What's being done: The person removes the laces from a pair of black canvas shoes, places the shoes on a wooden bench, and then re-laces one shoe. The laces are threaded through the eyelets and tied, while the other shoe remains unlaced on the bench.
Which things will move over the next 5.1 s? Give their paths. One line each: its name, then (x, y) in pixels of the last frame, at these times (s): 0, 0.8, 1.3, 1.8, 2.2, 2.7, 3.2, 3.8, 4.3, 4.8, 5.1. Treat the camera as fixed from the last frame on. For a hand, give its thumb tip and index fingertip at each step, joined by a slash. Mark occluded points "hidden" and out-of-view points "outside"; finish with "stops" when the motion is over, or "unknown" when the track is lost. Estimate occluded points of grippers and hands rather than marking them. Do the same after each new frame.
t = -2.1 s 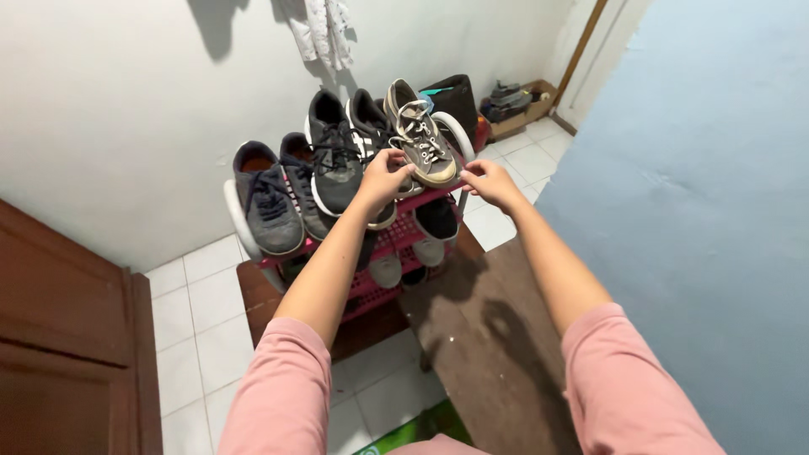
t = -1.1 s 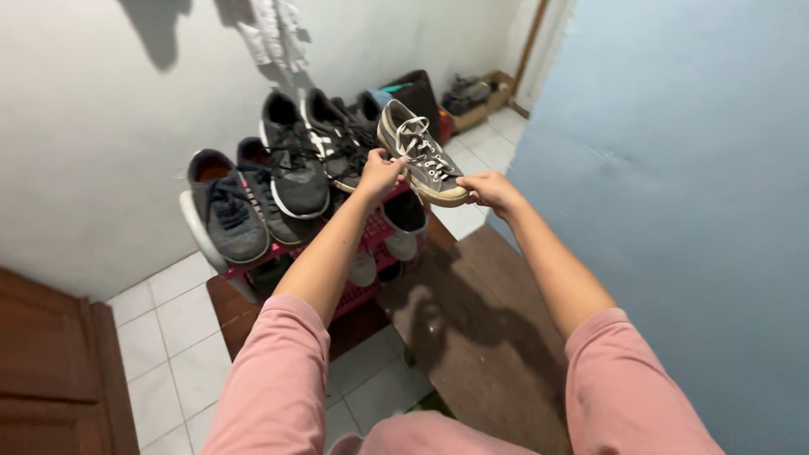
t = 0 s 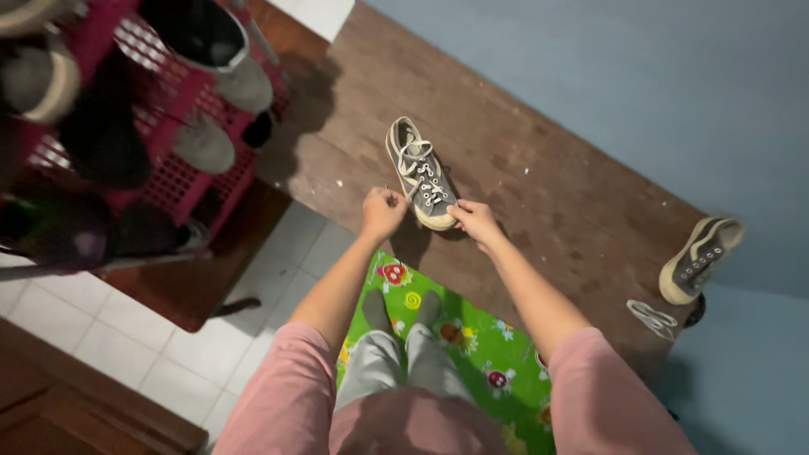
black canvas sneaker with cream sole: (421, 174) (416, 182) (415, 180) (414, 181) (414, 179) (412, 182) (419, 172) (450, 176) (455, 198) (447, 186) (444, 189)
white shoelace: (421, 171) (416, 181) (413, 175) (410, 177) (413, 174) (409, 175) (416, 174) (448, 175) (459, 193) (464, 186) (474, 175)
left hand: (405, 198)/(400, 199) (410, 195)/(403, 173) (406, 187)/(402, 179) (407, 197)/(396, 174) (406, 200)/(403, 173) (406, 190)/(400, 183) (407, 181)/(400, 176) (441, 165)/(414, 163) (437, 171)/(415, 176) (420, 159)/(396, 167) (429, 168)/(402, 170)
right hand: (450, 209)/(450, 204) (428, 192)/(425, 181) (425, 184)/(424, 179) (420, 179)/(415, 176) (425, 174)/(425, 165) (423, 190)/(426, 186) (430, 185)/(430, 175) (469, 171)/(465, 165) (483, 186)/(483, 183) (500, 152)/(506, 147) (522, 132)/(515, 153)

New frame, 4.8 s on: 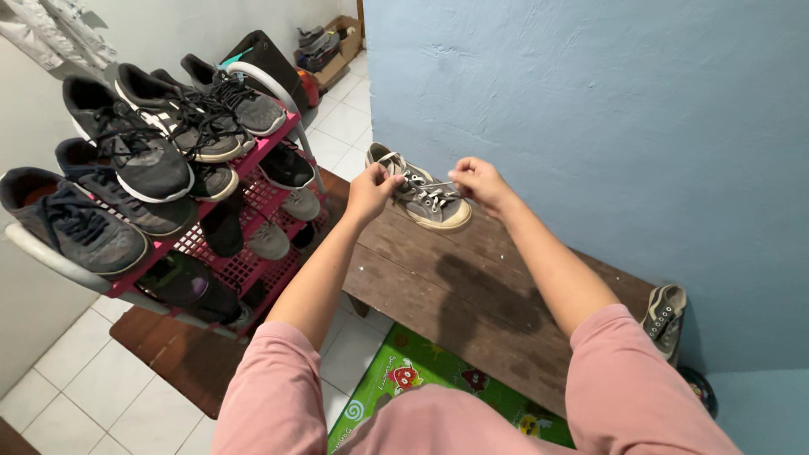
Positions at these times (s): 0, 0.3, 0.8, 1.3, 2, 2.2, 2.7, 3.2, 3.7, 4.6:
black canvas sneaker with cream sole: (418, 190) (417, 192) (422, 194) (407, 205) (407, 202) (417, 199) (436, 215) (433, 223) (437, 229) (420, 231)
white shoelace: (430, 191) (438, 192) (443, 196) (459, 203) (415, 200) (423, 194) (437, 211) (432, 217) (434, 223) (420, 223)
left hand: (401, 178)/(386, 185) (407, 184)/(390, 188) (410, 187)/(393, 190) (401, 194)/(382, 197) (405, 190)/(391, 203) (412, 200)/(401, 208) (426, 209)/(413, 204) (432, 214)/(407, 202) (425, 213)/(414, 212) (411, 210)/(404, 211)
right hand: (451, 172)/(456, 171) (466, 167)/(465, 182) (487, 178)/(486, 176) (494, 186)/(496, 174) (437, 215)/(442, 212) (451, 199)/(456, 199) (462, 201)/(451, 197) (451, 207)/(443, 202) (436, 205)/(439, 201) (436, 212)/(437, 204)

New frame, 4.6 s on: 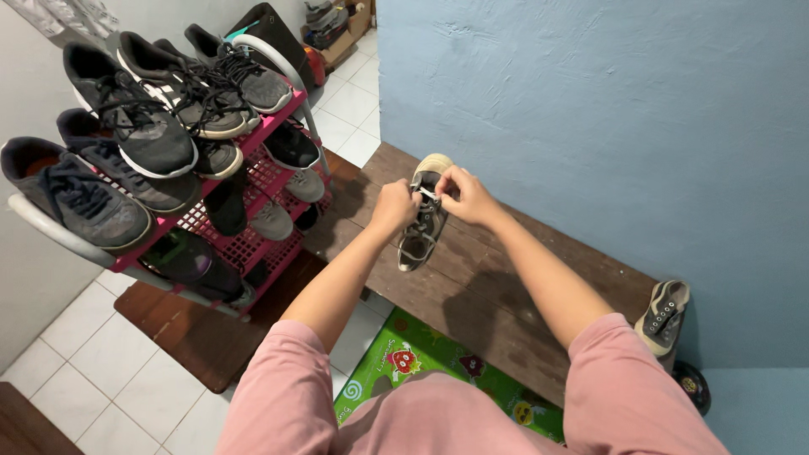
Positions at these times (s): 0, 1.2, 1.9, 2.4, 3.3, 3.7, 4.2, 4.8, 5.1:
black canvas sneaker with cream sole: (425, 214) (407, 214) (406, 214) (420, 213) (427, 205) (407, 203) stops
white shoelace: (425, 206) (430, 194) (450, 181) (421, 212) (432, 193) (428, 192) (434, 195) (441, 194) (441, 195)
left hand: (416, 192)/(408, 192) (400, 193)/(391, 194) (398, 195)/(389, 198) (406, 193)/(398, 195) (432, 205)/(428, 192) (418, 205)/(423, 199) (410, 201)/(411, 199) stops
right hand: (443, 195)/(444, 187) (468, 191)/(464, 197) (510, 156)/(504, 158) (458, 189)/(457, 174) (436, 191)/(439, 191) (437, 189)/(437, 195) (446, 185)/(444, 198) (461, 171)/(456, 178) (456, 187)/(456, 171)

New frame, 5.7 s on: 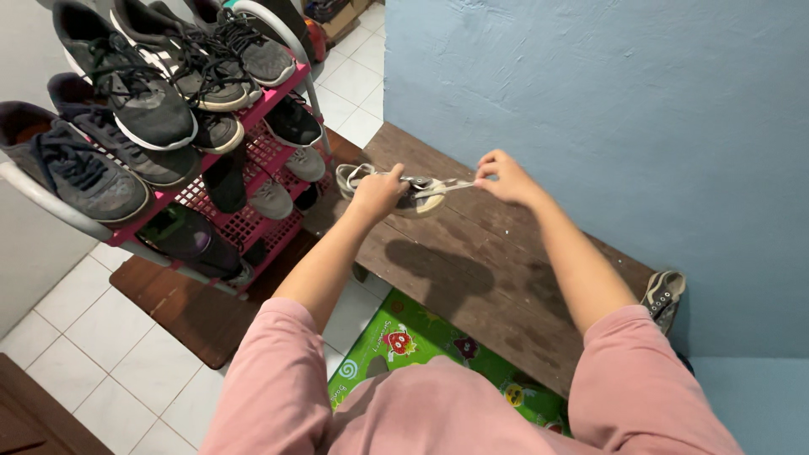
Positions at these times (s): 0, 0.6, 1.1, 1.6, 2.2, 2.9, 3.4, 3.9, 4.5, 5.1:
black canvas sneaker with cream sole: (394, 191) (396, 187) (401, 191) (426, 177) (437, 192) (435, 201) (431, 193) (428, 184) (429, 185) (417, 173)
white shoelace: (444, 187) (455, 171) (459, 171) (429, 173) (436, 175) (433, 176) (444, 176) (454, 177) (452, 174) (448, 161)
left hand: (398, 190)/(400, 190) (409, 182)/(403, 174) (413, 184)/(409, 177) (428, 188)/(431, 183) (419, 195)/(434, 193) (427, 201)/(432, 188) (413, 187)/(414, 178) (405, 183)/(407, 176) (407, 179)/(407, 173) (392, 167)/(390, 164)
right hand: (476, 184)/(479, 182) (500, 144)/(494, 146) (481, 132)/(482, 139) (443, 182)/(444, 171) (441, 167)/(439, 166) (441, 173)/(440, 167) (466, 152)/(461, 160) (488, 166)/(491, 163) (481, 165)/(474, 167) (497, 152)/(491, 151)

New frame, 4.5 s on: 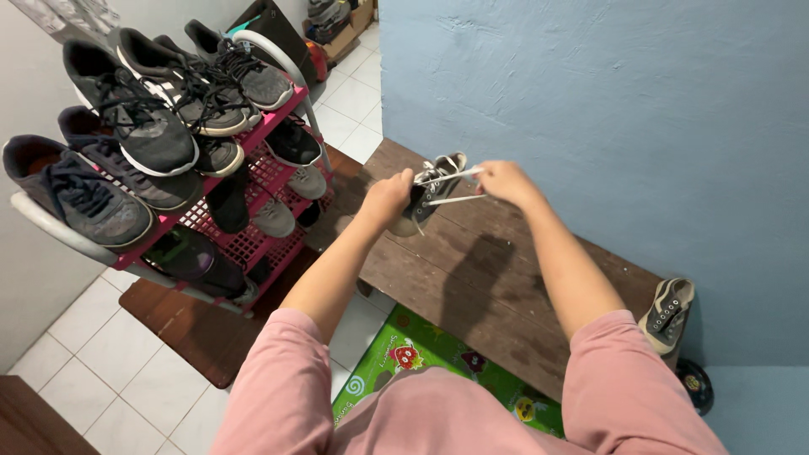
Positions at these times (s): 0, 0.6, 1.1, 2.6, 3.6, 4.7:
black canvas sneaker with cream sole: (426, 193) (414, 182) (420, 186) (421, 210) (422, 222) (409, 199)
white shoelace: (449, 182) (443, 169) (422, 173) (426, 200) (429, 211) (421, 189)
left hand: (405, 187)/(404, 182) (389, 177)/(387, 174) (394, 188)/(394, 182) (414, 202)/(414, 201) (408, 208)/(406, 209) (390, 193)/(391, 193)
right hand: (477, 172)/(470, 174) (491, 159)/(486, 158) (480, 184)/(482, 177) (432, 202)/(436, 199) (441, 201)/(442, 201) (463, 178)/(469, 169)

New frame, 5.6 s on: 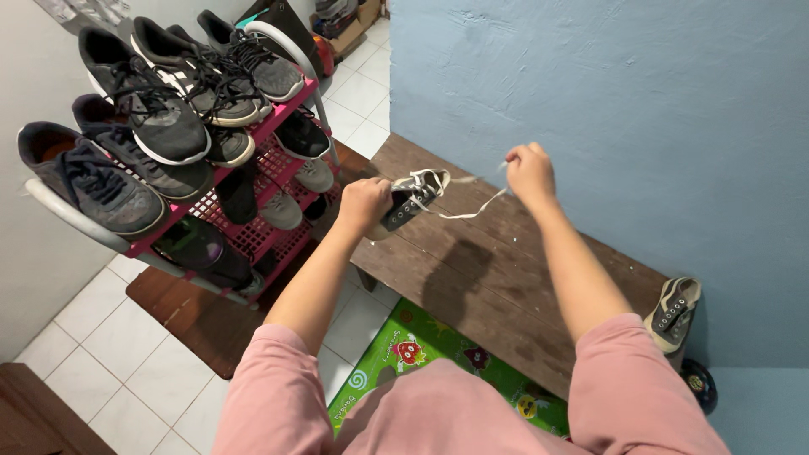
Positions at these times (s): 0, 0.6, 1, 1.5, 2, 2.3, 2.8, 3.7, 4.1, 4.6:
black canvas sneaker with cream sole: (406, 202) (421, 202) (422, 206) (419, 202) (424, 208) (422, 214) (421, 215) (401, 207) (390, 192) (409, 198)
white shoelace: (456, 205) (432, 177) (434, 202) (440, 200) (438, 216) (428, 207) (429, 213) (420, 212) (412, 206) (421, 197)
left hand: (386, 189)/(383, 194) (405, 188)/(398, 189) (418, 186)/(411, 185) (418, 205)/(418, 195) (420, 204)/(420, 195) (419, 202)/(419, 196) (419, 203)/(417, 199) (396, 198)/(391, 192) (388, 185)/(381, 183) (413, 191)/(404, 188)
right hand: (515, 157)/(509, 158) (435, 214)/(430, 192) (436, 208)/(435, 198) (446, 189)/(439, 182) (432, 199)/(437, 188) (426, 207)/(431, 200) (430, 211)/(430, 207) (431, 227)/(427, 220) (431, 235)/(444, 227) (421, 205)/(431, 196)

